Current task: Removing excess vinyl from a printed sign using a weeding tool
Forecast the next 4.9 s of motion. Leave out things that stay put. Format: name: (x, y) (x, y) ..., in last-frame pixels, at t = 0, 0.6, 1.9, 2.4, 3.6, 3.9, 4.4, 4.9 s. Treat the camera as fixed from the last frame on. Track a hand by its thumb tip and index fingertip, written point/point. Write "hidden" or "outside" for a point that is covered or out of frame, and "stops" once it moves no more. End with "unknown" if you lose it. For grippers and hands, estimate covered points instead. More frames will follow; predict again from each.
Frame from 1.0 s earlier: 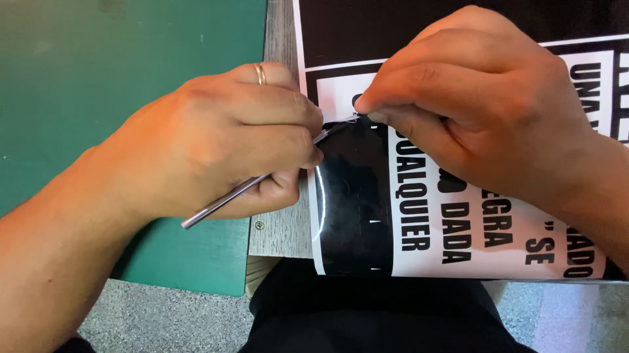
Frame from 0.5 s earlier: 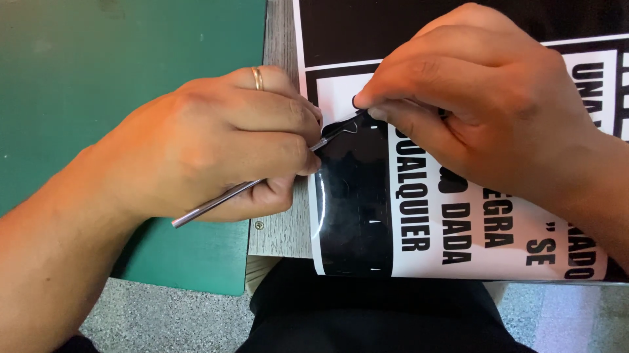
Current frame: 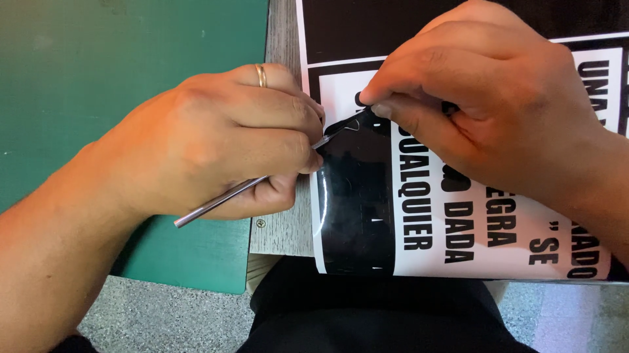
metal weeding pick: (265, 177) (263, 181) (216, 162) (246, 126) (289, 136) (297, 146) (277, 133) (277, 142)
left hand: (303, 137)/(301, 168) (305, 147)/(303, 173) (265, 155)/(281, 170) (281, 120)/(296, 126) (318, 108)/(328, 119) (309, 109)/(321, 133) (295, 113)/(309, 118) (299, 111)/(319, 126)
right hand: (371, 93)/(376, 96) (373, 90)/(378, 93) (381, 110)/(384, 111) (408, 122)/(386, 118) (420, 121)/(388, 120) (417, 124)/(388, 124) (412, 123)/(387, 128) (418, 123)/(387, 127)

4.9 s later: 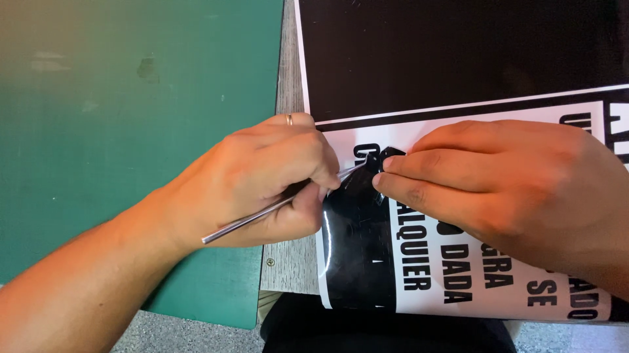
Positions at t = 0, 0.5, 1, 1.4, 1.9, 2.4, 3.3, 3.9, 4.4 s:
metal weeding pick: (287, 200) (279, 190) (276, 190) (279, 198) (275, 180) (267, 178) (278, 191) (276, 193) (225, 189)
left hand: (307, 170)/(323, 187) (306, 161)/(317, 171) (304, 169)/(313, 180) (309, 168)/(315, 185) (297, 165)/(303, 171) (289, 166)/(308, 170) (301, 172)/(315, 187) (303, 174)/(311, 186) (265, 180)/(276, 186)
right hand: (414, 179)/(387, 181) (410, 177)/(385, 180) (409, 170)/(385, 180) (411, 166)/(386, 178) (411, 166)/(387, 178) (415, 180)/(386, 185) (419, 183)/(390, 189) (414, 184)/(387, 194) (393, 173)/(382, 169)

